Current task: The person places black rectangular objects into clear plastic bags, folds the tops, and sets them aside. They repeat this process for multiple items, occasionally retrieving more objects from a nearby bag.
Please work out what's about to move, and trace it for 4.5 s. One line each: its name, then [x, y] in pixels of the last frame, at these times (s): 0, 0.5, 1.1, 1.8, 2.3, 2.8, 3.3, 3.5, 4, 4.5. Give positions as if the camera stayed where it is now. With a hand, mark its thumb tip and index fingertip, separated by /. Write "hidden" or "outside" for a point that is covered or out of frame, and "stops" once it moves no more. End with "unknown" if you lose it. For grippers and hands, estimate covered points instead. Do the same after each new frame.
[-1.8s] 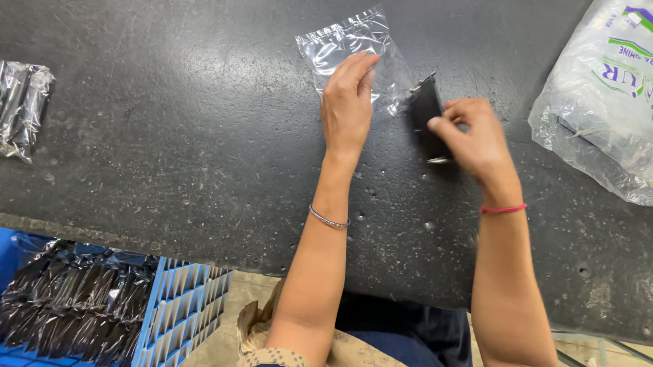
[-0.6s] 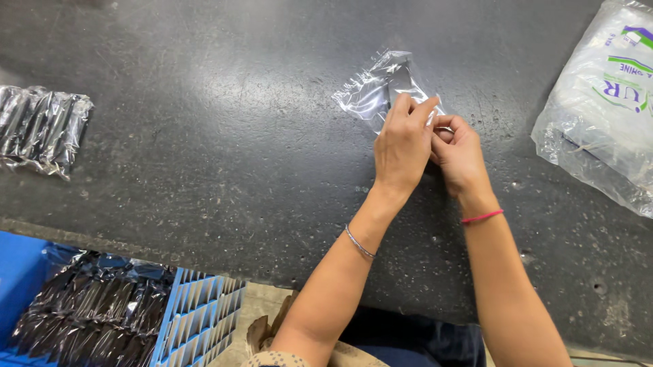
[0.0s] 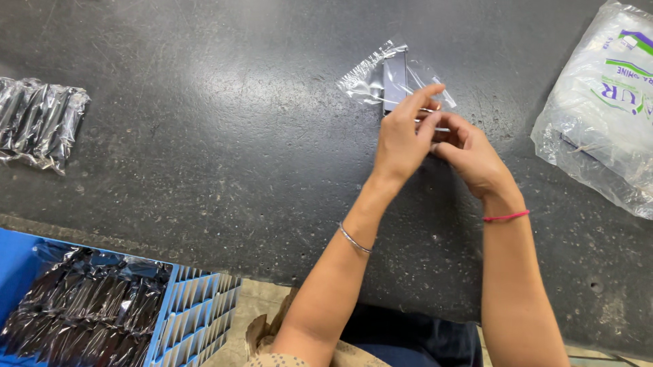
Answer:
black rectangular object: [395, 84] [393, 89] [399, 150] [400, 160] [401, 166] [403, 159] [402, 159] [401, 150] [403, 138] [405, 134]
small clear plastic bag: [392, 82] [400, 91] [408, 145] [406, 156] [406, 162] [405, 154] [406, 155] [404, 147] [403, 138] [407, 134]
left hand: [436, 111]/[440, 83] [376, 83]/[374, 67] [391, 98]/[390, 81] [402, 128]/[385, 129] [418, 114]/[385, 108] [409, 127]/[394, 126] [404, 124]/[396, 121] [403, 110]/[396, 110] [399, 102]/[392, 103] [398, 100]/[391, 101]
right hand: [433, 147]/[423, 121] [399, 128]/[410, 115] [433, 170]/[424, 161] [454, 144]/[458, 119] [465, 126]/[458, 120] [447, 120]/[443, 118] [438, 119]/[441, 107] [436, 117]/[446, 99] [433, 118]/[438, 103] [434, 115]/[438, 103]

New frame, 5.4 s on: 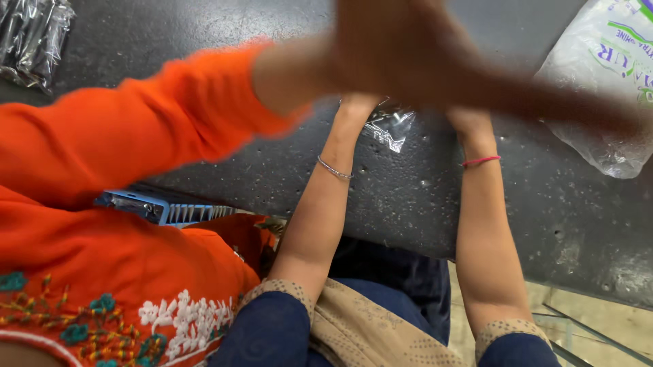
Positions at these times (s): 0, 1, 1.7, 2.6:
small clear plastic bag: [389, 124] [406, 91] [407, 88] [414, 86]

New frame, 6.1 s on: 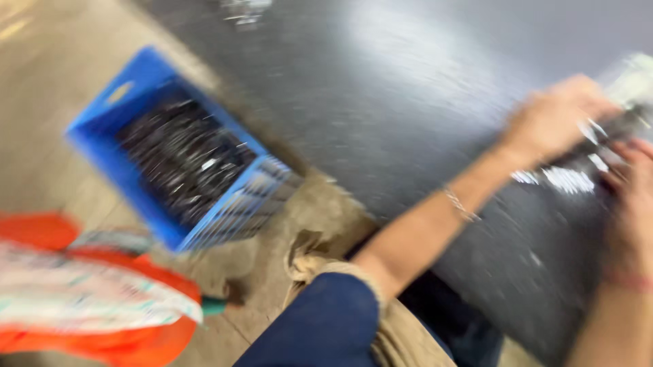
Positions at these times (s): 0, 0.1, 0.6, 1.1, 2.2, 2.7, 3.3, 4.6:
black rectangular object: [604, 136] [596, 138] [581, 159] [589, 169] [528, 178] [519, 172] [556, 167] [552, 169]
small clear plastic bag: [606, 131] [603, 125] [595, 146] [605, 157] [534, 177] [525, 165] [556, 162] [565, 164]
left hand: [613, 101]/[601, 100] [612, 107]/[593, 110] [597, 107]/[581, 125] [588, 97]/[584, 123] [604, 100]/[586, 98] [529, 110]/[499, 85] [595, 112]/[587, 107] [582, 152]/[571, 138]
right hand: [637, 158]/[631, 142] [613, 165]/[619, 150] [625, 166]/[617, 146] [628, 180]/[620, 152] [552, 193]/[550, 174] [591, 181]/[597, 171] [606, 158]/[605, 147] [587, 171]/[594, 150]

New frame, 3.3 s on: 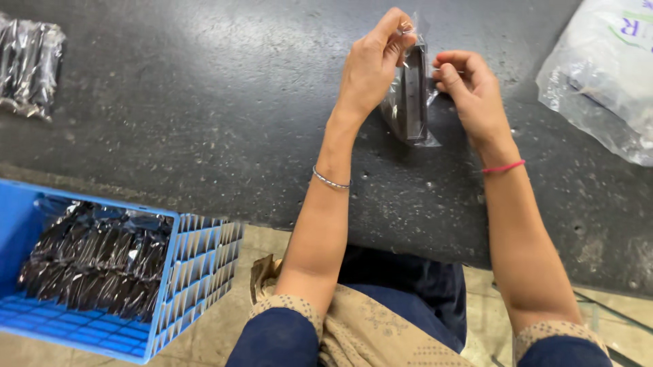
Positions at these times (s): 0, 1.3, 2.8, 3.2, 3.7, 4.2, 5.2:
black rectangular object: [413, 94] [412, 97] [416, 100] [418, 105] [432, 74] [436, 72] [447, 83]
small clear plastic bag: [411, 90] [419, 87] [421, 95] [423, 101] [440, 68] [444, 68] [455, 80]
left hand: [410, 34]/[404, 33] [423, 71]/[410, 63] [431, 74]/[437, 28] [442, 79]/[432, 37] [438, 67]/[428, 43] [440, 69]/[431, 48] [449, 84]/[463, 57]
right hand: [443, 66]/[440, 56] [436, 84]/[433, 64] [434, 88]/[431, 71] [441, 98]/[437, 72] [455, 64]/[481, 23] [501, 40]/[494, 47] [472, 76]/[461, 62]

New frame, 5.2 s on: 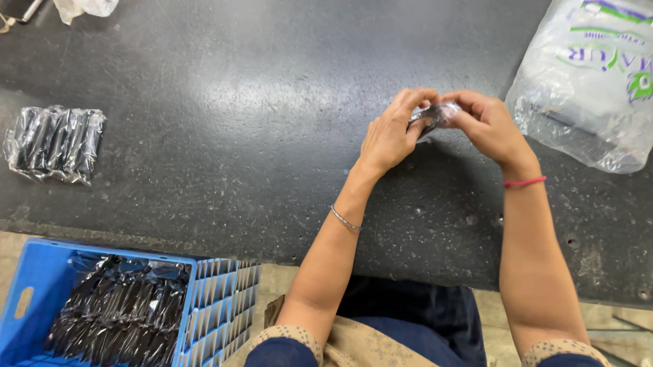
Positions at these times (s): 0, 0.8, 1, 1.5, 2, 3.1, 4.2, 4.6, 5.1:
left hand: [427, 121]/[434, 97] [416, 114]/[427, 96] [413, 112]/[426, 93] [420, 110]/[435, 99] [426, 116]/[430, 93] [425, 113]/[414, 98] [425, 117]/[430, 99] [422, 115]/[428, 99] [424, 118]/[435, 105]
right hand: [447, 112]/[436, 101] [439, 97]/[437, 94] [438, 97]/[438, 97] [443, 108]/[436, 96] [441, 108]/[432, 100] [439, 98]/[444, 97] [441, 102]/[444, 101] [438, 101]/[441, 98] [444, 110]/[444, 107]

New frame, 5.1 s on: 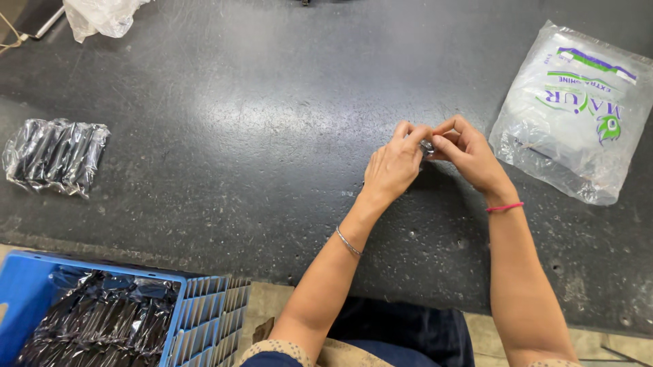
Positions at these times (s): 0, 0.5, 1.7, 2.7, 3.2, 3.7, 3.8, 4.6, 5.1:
black rectangular object: [425, 149] [419, 151] hidden hidden hidden hidden [101, 145] hidden hidden
small clear plastic bag: [425, 149] [419, 151] hidden hidden hidden hidden [101, 145] hidden hidden
left hand: [417, 146]/[428, 135] [414, 148]/[414, 132] [411, 141]/[420, 121] unknown

